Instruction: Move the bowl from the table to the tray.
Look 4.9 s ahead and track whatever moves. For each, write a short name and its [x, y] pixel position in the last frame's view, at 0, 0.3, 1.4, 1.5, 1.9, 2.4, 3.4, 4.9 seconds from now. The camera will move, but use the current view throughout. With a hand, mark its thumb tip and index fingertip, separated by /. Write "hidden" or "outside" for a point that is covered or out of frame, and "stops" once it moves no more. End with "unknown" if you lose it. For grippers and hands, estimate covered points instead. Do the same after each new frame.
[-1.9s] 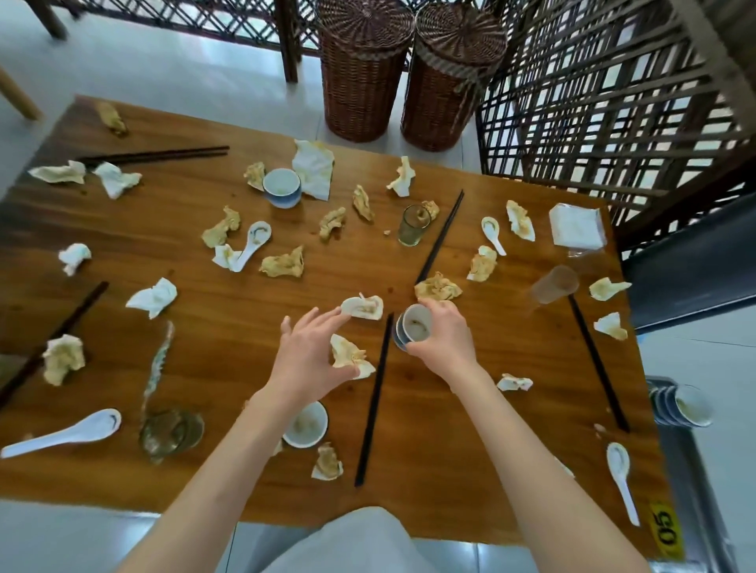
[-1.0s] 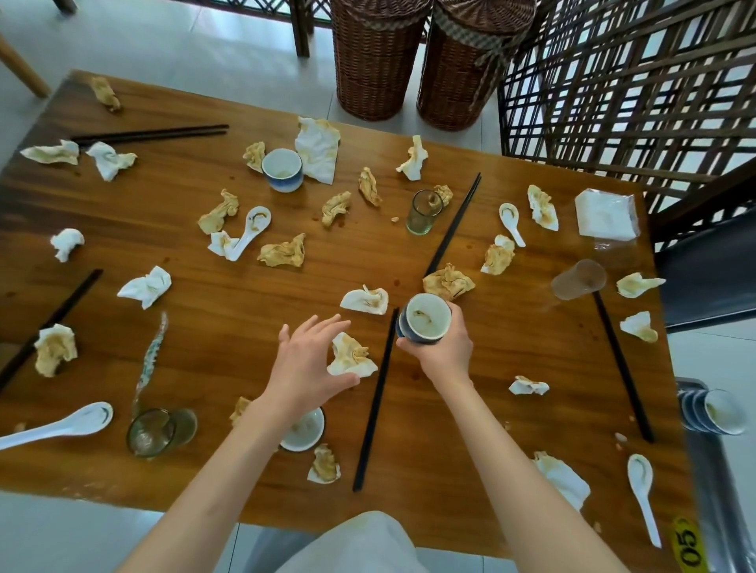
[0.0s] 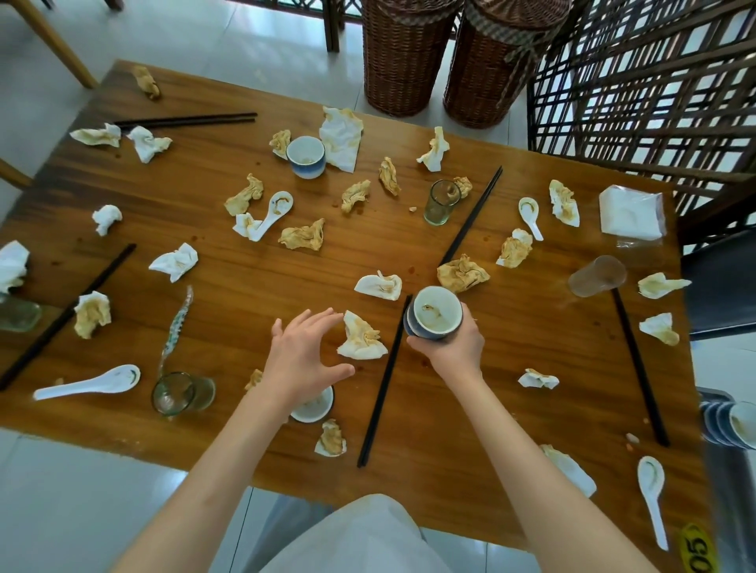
stack of small blue and white bowls: [433, 314] [420, 331] [378, 326] [373, 308] [345, 220] [343, 171] [353, 191] [624, 542]
small blue and white bowl: [312, 403] [312, 403] [284, 339] [278, 313] [269, 175] [296, 122] [297, 130] [535, 403]
small blue and white bowl: [306, 157] [306, 157] [306, 157] [306, 157] [306, 157] [306, 159] [307, 162] [505, 401]
left hand: [357, 358]/[342, 304] [342, 399]/[324, 343] [306, 362]/[293, 307] [302, 339]/[288, 284] [292, 211]/[284, 158] [316, 157]/[307, 112] [320, 171]/[298, 127] [526, 437]/[521, 359]
right hand: [405, 335]/[439, 299] [389, 357]/[423, 314] [342, 352]/[379, 307] [337, 333]/[375, 289] [311, 240]/[347, 206] [311, 189]/[349, 155] [322, 210]/[353, 178] [554, 542]/[637, 540]

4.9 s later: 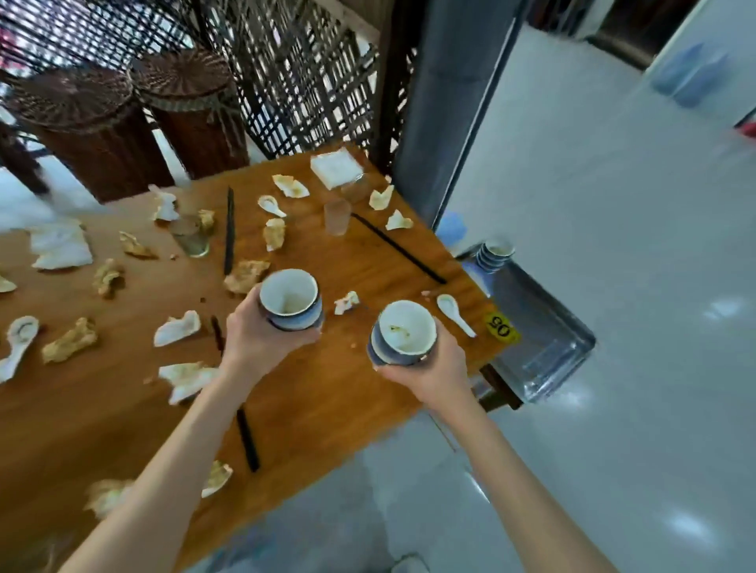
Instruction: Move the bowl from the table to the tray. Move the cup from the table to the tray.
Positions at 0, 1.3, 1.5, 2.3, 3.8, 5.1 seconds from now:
stack of small blue and white bowls: [403, 333] [579, 245] [568, 253] [506, 299] stops
small blue and white bowl: [289, 295] [530, 244] [523, 267] [484, 313] [587, 275] hidden
small blue and white bowl: [299, 319] [533, 261] [527, 282] [488, 325] hidden hidden
left hand: [322, 327]/[286, 284] [547, 262]/[517, 243] [540, 280]/[509, 268] [498, 319]/[472, 317] [578, 274]/[543, 249] [302, 333]/[247, 302]
right hand: [375, 370]/[401, 324] [567, 271]/[575, 245] [561, 276]/[561, 251] [504, 317]/[505, 297] [597, 285]/[566, 233] [353, 314]/[326, 245]

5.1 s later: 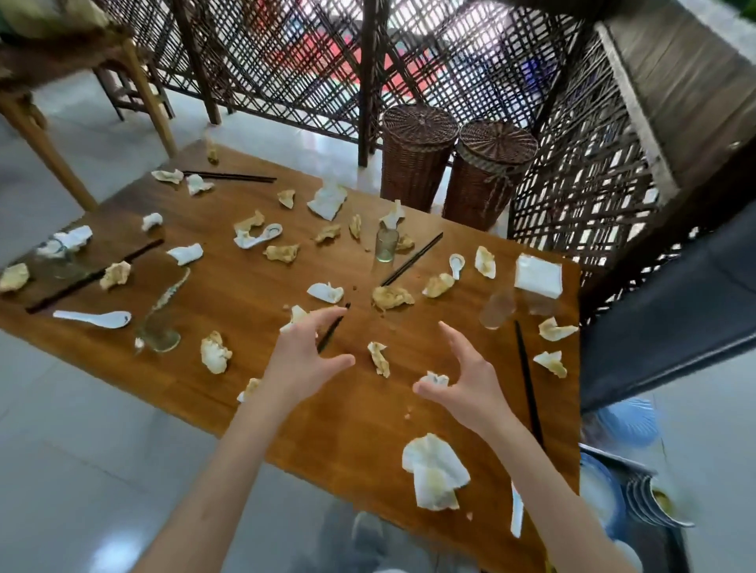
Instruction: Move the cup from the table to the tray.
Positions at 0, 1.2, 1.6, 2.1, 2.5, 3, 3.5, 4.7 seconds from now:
greenish drinking glass: [386, 242] [388, 240] [387, 239] [429, 263] [443, 284] [445, 287] [489, 354] outside
translucent plastic cup: [497, 310] [497, 310] [497, 310] [497, 310] [496, 308] [509, 322] [570, 415] outside
left hand: [356, 356]/[347, 305] [394, 252]/[390, 226] [395, 248]/[391, 225] [442, 276]/[433, 248] [459, 296]/[446, 267] [462, 304]/[449, 269] [509, 381]/[499, 336] outside
right hand: [405, 383]/[437, 317] [405, 309]/[443, 285] [413, 313]/[450, 290] [476, 312]/[515, 285] [484, 313]/[505, 292] [493, 322]/[518, 304] [549, 416]/[579, 386] outside

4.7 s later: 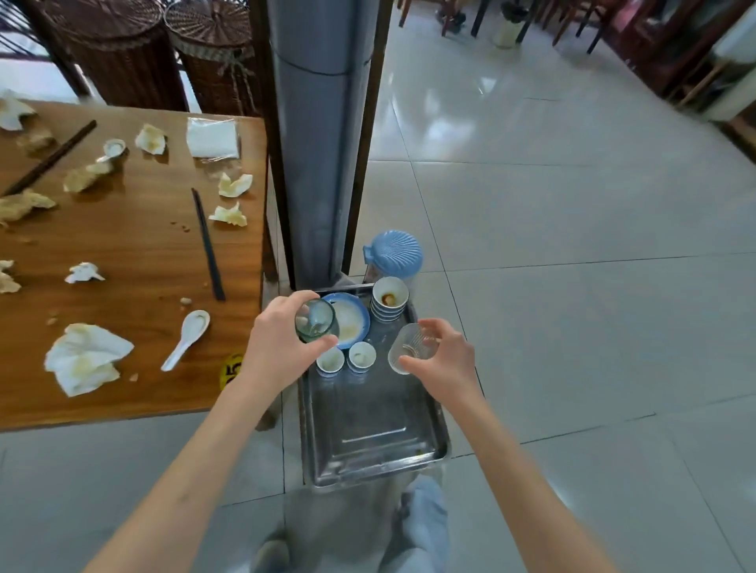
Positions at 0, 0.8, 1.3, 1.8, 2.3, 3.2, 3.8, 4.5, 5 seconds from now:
greenish drinking glass: [315, 319] [384, 324] stops
translucent plastic cup: [412, 347] [415, 316] [406, 324] [405, 324] [406, 322] hidden hidden hidden hidden
left hand: [339, 338]/[321, 296] [392, 332]/[378, 314] [388, 334]/[379, 319] [390, 332]/[378, 317] [391, 335]/[375, 312] [368, 408]/[334, 354] outside outside outside
right hand: [398, 359]/[416, 323] [414, 327]/[412, 307] [402, 333]/[403, 316] [400, 333]/[401, 319] [406, 340]/[412, 307] [408, 414]/[421, 339] outside outside outside

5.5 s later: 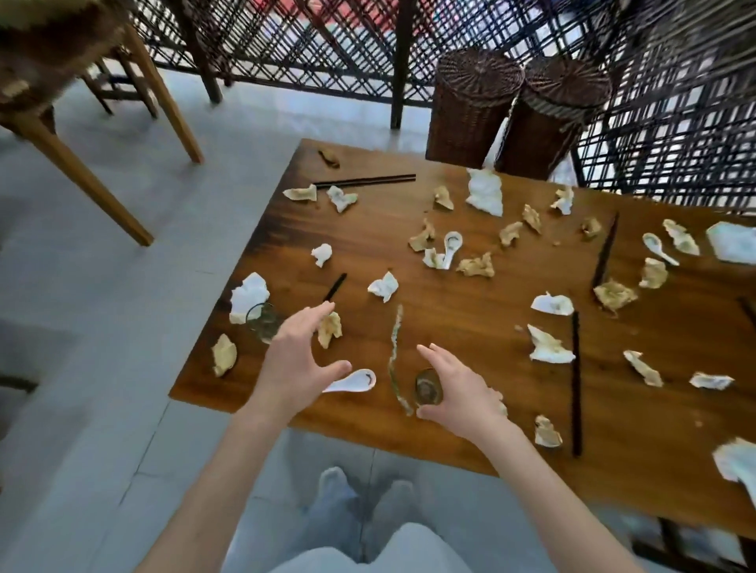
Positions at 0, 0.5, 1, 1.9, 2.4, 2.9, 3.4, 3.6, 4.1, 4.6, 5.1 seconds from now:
greenish drinking glass: [429, 386] [425, 391] [418, 368] [400, 354] [567, 448] outside outside outside outside outside outside
greenish drinking glass: [265, 323] [265, 323] [274, 327] [285, 324] [462, 365] outside outside outside outside outside outside
left hand: [354, 360]/[332, 298] [343, 369]/[326, 311] [295, 334]/[274, 289] [287, 334]/[285, 297] [473, 390]/[488, 347] outside outside outside outside outside outside
right hand: [413, 408]/[419, 340] [427, 403]/[418, 360] [412, 374]/[416, 337] [385, 355]/[409, 323] [552, 448]/[589, 420] outside outside outside outside outside outside

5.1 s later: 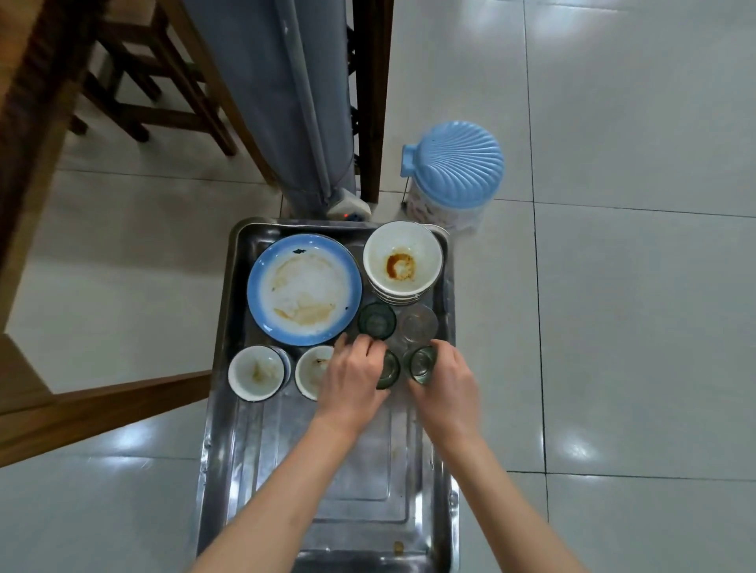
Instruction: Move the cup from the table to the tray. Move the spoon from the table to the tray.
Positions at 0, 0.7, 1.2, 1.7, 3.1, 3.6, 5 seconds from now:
left hand: [383, 411]/[381, 366] [378, 408]/[374, 358] [384, 392]/[378, 330] [353, 450]/[320, 323] unknown
right hand: [413, 373]/[426, 345] [405, 385]/[429, 340] [414, 391]/[448, 336] [374, 480]/[447, 364] unknown

